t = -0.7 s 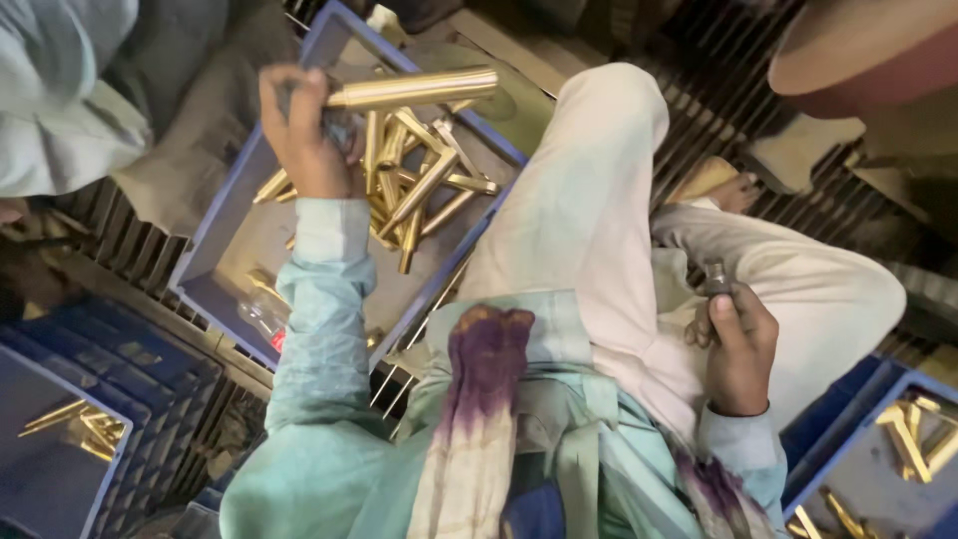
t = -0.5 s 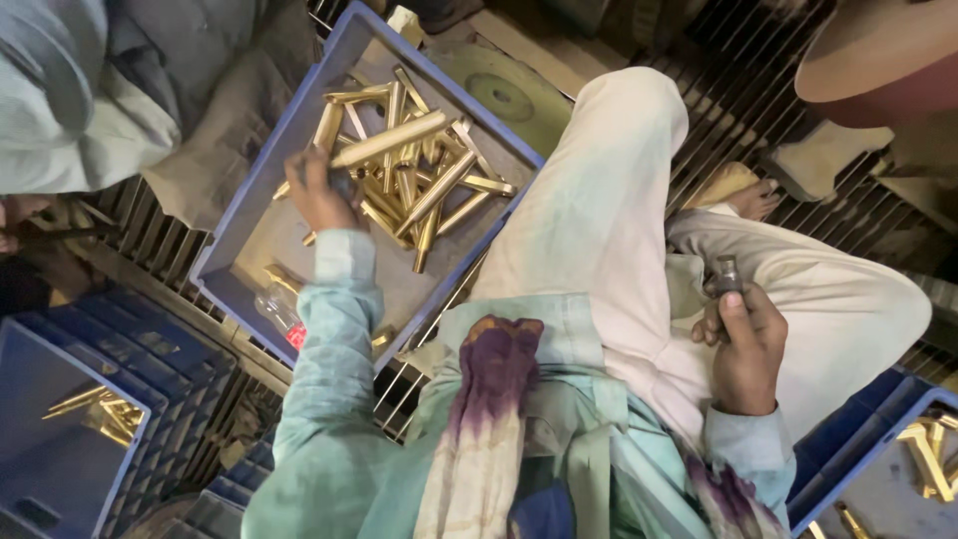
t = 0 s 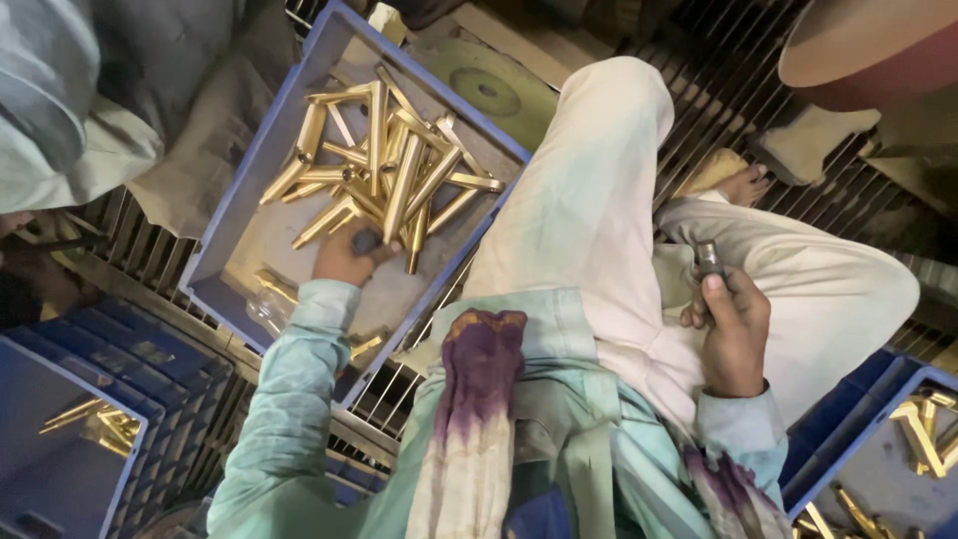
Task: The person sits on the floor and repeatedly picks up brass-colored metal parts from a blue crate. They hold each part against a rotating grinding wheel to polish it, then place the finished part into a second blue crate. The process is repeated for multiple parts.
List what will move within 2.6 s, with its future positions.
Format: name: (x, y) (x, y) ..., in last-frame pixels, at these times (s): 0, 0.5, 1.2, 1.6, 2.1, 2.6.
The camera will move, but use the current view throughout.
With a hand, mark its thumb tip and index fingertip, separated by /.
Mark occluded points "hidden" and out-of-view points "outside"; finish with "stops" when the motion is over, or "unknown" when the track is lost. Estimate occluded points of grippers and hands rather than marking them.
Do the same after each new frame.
tapered brass tube: (401, 189) (415, 203) hidden hidden hidden hidden
small steel cylindrical holder: (708, 260) (726, 273) (891, 374) (897, 448) hidden hidden
dark gray holder piece: (365, 241) (371, 229) (645, 194) (658, 204) (672, 210) (696, 258)
small bunch of tapered brass tubes: hidden hidden outside (940, 455) (946, 482) outside
left hand: (394, 248)/(373, 236) (401, 220)/(384, 217) (673, 211)/(667, 190) (685, 222)/(679, 203) (698, 228)/(693, 211) (701, 293)/(723, 256)
right hand: (711, 280)/(695, 278) (720, 288)/(710, 280) (870, 332)/(879, 341) (887, 427)/(896, 438) (920, 468)/(916, 469) (949, 406)/(924, 375)

